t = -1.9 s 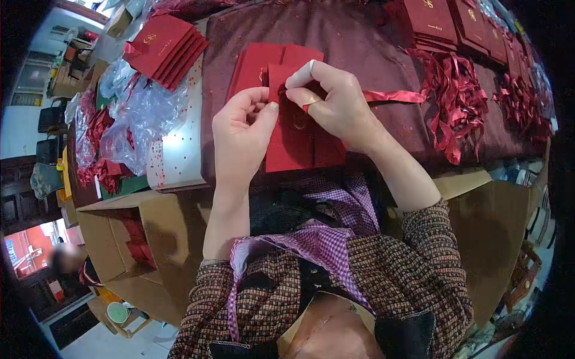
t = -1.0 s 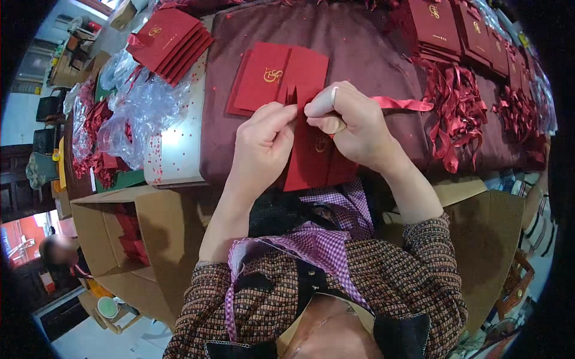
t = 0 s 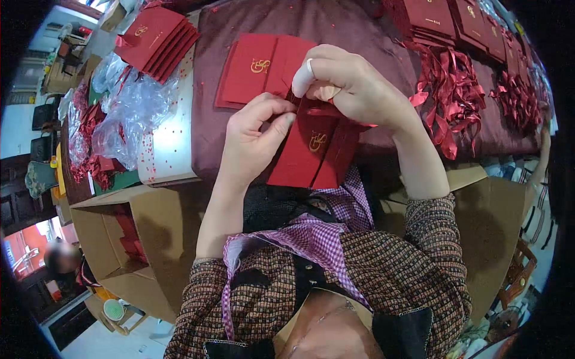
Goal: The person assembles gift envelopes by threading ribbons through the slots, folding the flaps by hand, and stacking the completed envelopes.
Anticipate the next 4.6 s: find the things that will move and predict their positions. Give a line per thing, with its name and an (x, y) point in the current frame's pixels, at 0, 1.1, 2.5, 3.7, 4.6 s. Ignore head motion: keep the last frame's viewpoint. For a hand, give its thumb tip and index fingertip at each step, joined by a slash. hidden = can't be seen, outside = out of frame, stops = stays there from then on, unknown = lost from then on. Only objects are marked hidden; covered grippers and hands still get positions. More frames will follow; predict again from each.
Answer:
red paper gift bag with gold logo: (314, 145) (300, 104) (290, 82) (291, 74) (287, 69)
red satin ribbon: (323, 111) (310, 70) (281, 64) (290, 58) (265, 62)
left hand: (289, 118)/(290, 112) (259, 101)/(256, 97) (262, 108)/(263, 92) (274, 112)/(272, 98) (278, 113)/(282, 97)
right hand: (313, 91)/(305, 88) (333, 60)/(319, 48) (297, 117)/(296, 110) (290, 114)/(300, 105) (297, 111)/(307, 109)

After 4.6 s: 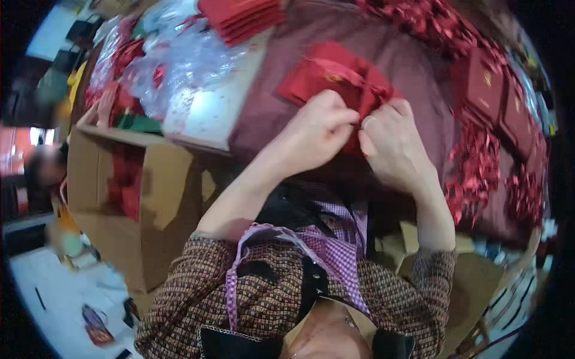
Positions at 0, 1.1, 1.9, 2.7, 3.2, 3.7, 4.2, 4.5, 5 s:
red paper gift bag with gold logo: (370, 94) (359, 216) (369, 186) (350, 131) (370, 135) (357, 138) (357, 147) (356, 156) (373, 147)
red satin ribbon: (355, 79) (327, 156) (350, 116) (336, 94) (329, 84) (324, 81) (327, 81) (322, 84) (333, 83)
red satin ribbon: hidden hidden hidden (455, 214) (430, 142) (433, 142) (436, 142) (432, 138) (442, 140)
left hand: (345, 128)/(354, 116) (313, 125)/(315, 126) (374, 142)/(374, 117) (320, 93)/(321, 81) (346, 111)/(347, 93) (346, 115)/(344, 91) (349, 116)/(351, 93) (350, 115)/(354, 97) (354, 113)/(360, 97)
right hand: (363, 134)/(371, 136) (367, 202)/(374, 200) (394, 130)/(385, 130) (457, 175)/(456, 167) (436, 118)/(435, 108) (370, 112)/(374, 105) (370, 111)/(380, 109) (366, 120)/(373, 113) (375, 114)/(375, 106)

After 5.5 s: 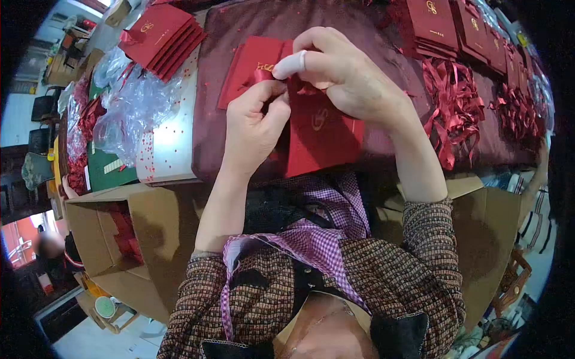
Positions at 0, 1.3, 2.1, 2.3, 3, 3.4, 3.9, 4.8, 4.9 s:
red paper gift bag with gold logo: (323, 127) (318, 124) (304, 94) (302, 91) (301, 85) (293, 82) (294, 80) (309, 105) (326, 129)
red satin ribbon: (256, 77) (285, 65) (252, 58) (253, 58) (260, 58) (265, 56) (269, 56) (264, 68) (270, 70)
red satin ribbon: (310, 90) (333, 94) (339, 61) (318, 66) (305, 65) (307, 63) (308, 63) (303, 70) (324, 123)
left hand: (284, 98)/(289, 93) (275, 115)/(268, 111) (263, 93)/(265, 93) (262, 101)/(267, 91) (273, 113)/(273, 93) (276, 112)/(276, 96) (278, 113)/(279, 98) (283, 120)/(288, 110) (291, 125)/(293, 116)
right hand: (312, 73)/(289, 70) (354, 57)/(343, 44) (401, 101)/(389, 91) (367, 121)/(353, 108) (297, 119)/(297, 108) (298, 111)/(302, 106) (300, 113)/(304, 107) (314, 120)/(308, 95) (311, 108)/(295, 87)

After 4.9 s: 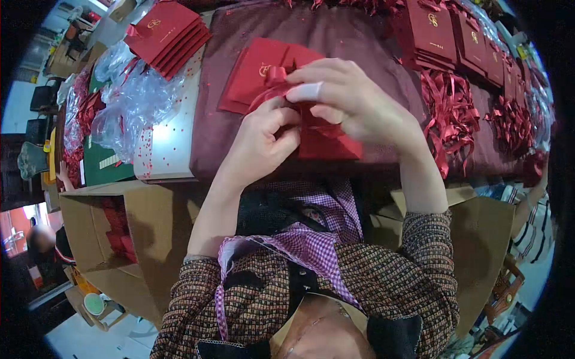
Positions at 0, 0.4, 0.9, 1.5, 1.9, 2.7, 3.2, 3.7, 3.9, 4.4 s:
red paper gift bag with gold logo: (325, 135) (325, 161) (330, 182) (322, 139) (356, 56) (432, 21) stops
red paper gift bag with gold logo: (268, 61) (268, 61) (268, 61) (268, 61) (268, 61) (268, 61) (268, 61) (286, 83) (290, 94) (294, 87)
red satin ribbon: (275, 74) (286, 93) (282, 149) hidden hidden hidden hidden hidden hidden hidden
red satin ribbon: (323, 128) (325, 158) (287, 128) (285, 80) hidden hidden hidden hidden hidden hidden
red satin ribbon: hidden hidden hidden hidden hidden hidden hidden (363, 63) (412, 120) (395, 110)
left hand: (292, 128)/(294, 120) (281, 132)/(287, 130) (250, 97)/(256, 94) (279, 103)/(288, 103) (271, 80)/(293, 87) (228, 80)/(222, 72) (246, 74)/(230, 66) (260, 86)/(245, 80) (267, 103)/(251, 91) (263, 71)/(267, 65)
right hand: (313, 113)/(299, 92) (322, 123)/(317, 121) (336, 152)/(333, 149) (328, 138)/(318, 71) (400, 87)/(383, 62) (449, 48)/(437, 26) (403, 62)/(404, 54) (347, 48)/(348, 46) (304, 88)/(300, 79) (303, 84)/(302, 80)

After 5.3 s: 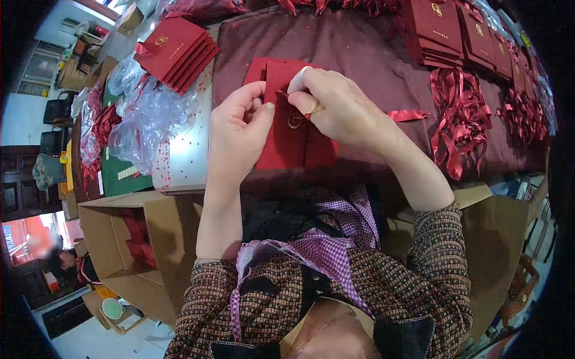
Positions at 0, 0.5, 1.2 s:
red paper gift bag with gold logo: (295, 130) (285, 150) (300, 126)
red satin ribbon: (404, 115) (381, 134) (313, 103)
left hand: (271, 105)/(271, 87) (276, 108)/(278, 86) (286, 111)/(287, 104)
right hand: (296, 95)/(300, 92) (307, 94)/(315, 92) (315, 95)/(306, 79)

